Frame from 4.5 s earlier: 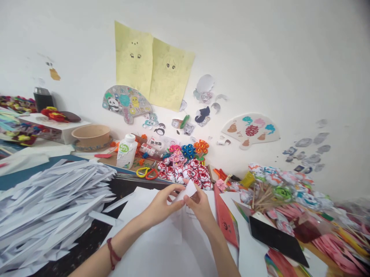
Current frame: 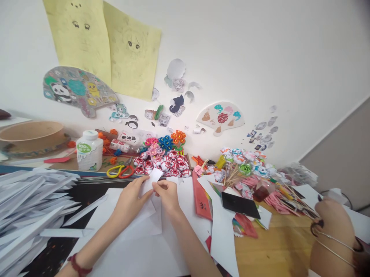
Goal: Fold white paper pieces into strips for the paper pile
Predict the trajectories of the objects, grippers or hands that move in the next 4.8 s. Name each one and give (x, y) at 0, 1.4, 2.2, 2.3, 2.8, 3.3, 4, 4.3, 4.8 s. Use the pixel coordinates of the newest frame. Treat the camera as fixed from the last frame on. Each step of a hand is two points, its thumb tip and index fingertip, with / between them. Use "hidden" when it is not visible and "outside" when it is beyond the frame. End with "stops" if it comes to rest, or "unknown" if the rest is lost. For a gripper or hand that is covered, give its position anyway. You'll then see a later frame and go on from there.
white paper piece: (152, 182) (150, 187) (151, 188) (152, 188) (157, 188) (157, 186) (151, 196) (140, 177) (157, 180)
left hand: (151, 189)/(150, 177) (145, 180)/(143, 172) (151, 185)/(152, 189) (150, 186)/(151, 189) (144, 188)/(147, 191) (147, 181)/(147, 188) (142, 181)/(143, 187) (127, 169)/(130, 174) (148, 183)/(146, 189)
right hand: (154, 182)/(152, 187) (156, 184)/(153, 182) (154, 184)/(155, 185) (154, 184)/(154, 186) (169, 178)/(166, 180) (169, 175)/(165, 178) (159, 192)/(158, 196) (161, 187)/(159, 188) (156, 186)/(156, 177)

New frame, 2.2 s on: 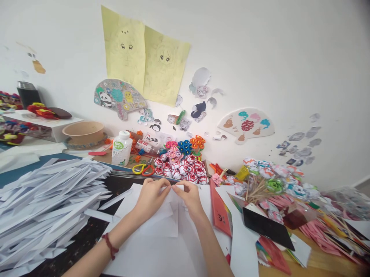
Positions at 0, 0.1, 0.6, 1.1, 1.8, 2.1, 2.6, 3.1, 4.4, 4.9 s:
white paper piece: (172, 189) (172, 189) (177, 190) (177, 188) (170, 197) (163, 176) (177, 182) (177, 184) (169, 205) (170, 207)
left hand: (171, 186)/(172, 190) (170, 187)/(171, 190) (165, 188)/(167, 192) (169, 181)/(168, 189) (164, 180)/(164, 187) (152, 168)/(154, 173) (170, 184)/(167, 189) (177, 194)/(176, 180) (170, 185)/(170, 188) (172, 188)/(172, 190)
right hand: (175, 186)/(175, 187) (174, 186)/(174, 187) (189, 182)/(186, 184) (190, 179)/(185, 182) (178, 194)/(177, 198) (180, 190)/(178, 190) (177, 188)/(177, 179) (177, 187)/(177, 181) (176, 190)/(176, 193) (176, 191)/(175, 193)

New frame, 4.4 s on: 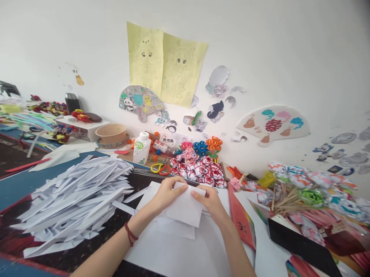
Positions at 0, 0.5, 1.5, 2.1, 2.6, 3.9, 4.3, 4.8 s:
white paper piece: (186, 205) (187, 207) (186, 213) (187, 205) (186, 204) (186, 204) (187, 200) (187, 195)
right hand: (193, 191)/(192, 194) (193, 191)/(191, 194) (192, 190)/(190, 195) (194, 187)/(191, 188) (195, 188)/(192, 187) (196, 187)/(193, 184) (199, 186)/(197, 186) (201, 184)/(199, 187)

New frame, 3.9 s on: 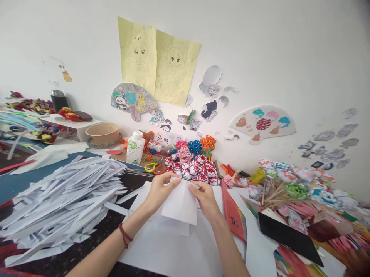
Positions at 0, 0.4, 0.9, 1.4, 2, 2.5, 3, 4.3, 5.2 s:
white paper piece: (180, 202) (181, 198) (181, 194) (185, 186) (185, 185) (178, 181) (177, 188) (178, 180) (178, 177)
white paper half piece: hidden hidden hidden hidden hidden hidden hidden (195, 187) (195, 179)
left hand: (181, 179)/(180, 182) (180, 179)/(180, 184) (180, 178)/(180, 184) (179, 177)/(182, 179) (179, 176)/(183, 182) (178, 174)/(184, 176) (177, 182)/(171, 190) (176, 181)/(170, 188) (176, 178)/(170, 186)
right hand: (190, 185)/(187, 183) (193, 184)/(191, 184) (195, 183)/(193, 186) (192, 183)/(188, 181) (197, 179)/(191, 179) (197, 180)/(191, 175) (191, 185)/(189, 187) stops

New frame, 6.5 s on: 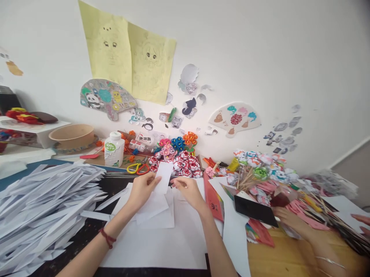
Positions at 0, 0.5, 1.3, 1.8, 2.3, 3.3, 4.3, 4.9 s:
black smartphone: (256, 211) (248, 208) (248, 207) (258, 212) stops
white paper piece: (164, 176) (164, 177) (164, 176) (162, 175) (165, 180) (164, 179) (165, 180) (165, 184)
white paper half piece: (181, 181) (190, 184) stops
right hand: (176, 181)/(172, 184) (258, 220)/(251, 199) (256, 218)/(251, 199) (170, 179)/(169, 173) (167, 183)/(166, 188) (170, 181)/(168, 185) (169, 182)/(169, 185) (168, 184)/(170, 190)

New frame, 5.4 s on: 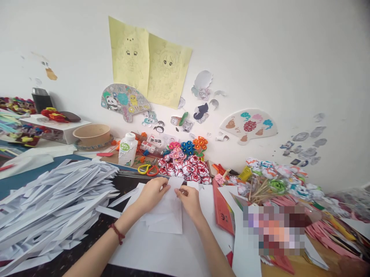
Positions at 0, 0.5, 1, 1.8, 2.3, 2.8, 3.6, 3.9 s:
white paper piece: (161, 211) (161, 211) (161, 211) (161, 211) (161, 211) (164, 207) (178, 187) (183, 187)
left hand: (169, 186)/(166, 190) (169, 185)/(165, 191) (170, 180)/(165, 188) (168, 177)/(165, 185) (167, 177)/(165, 185) (169, 210)/(173, 197) (177, 194)/(182, 203) (182, 198)/(187, 181)

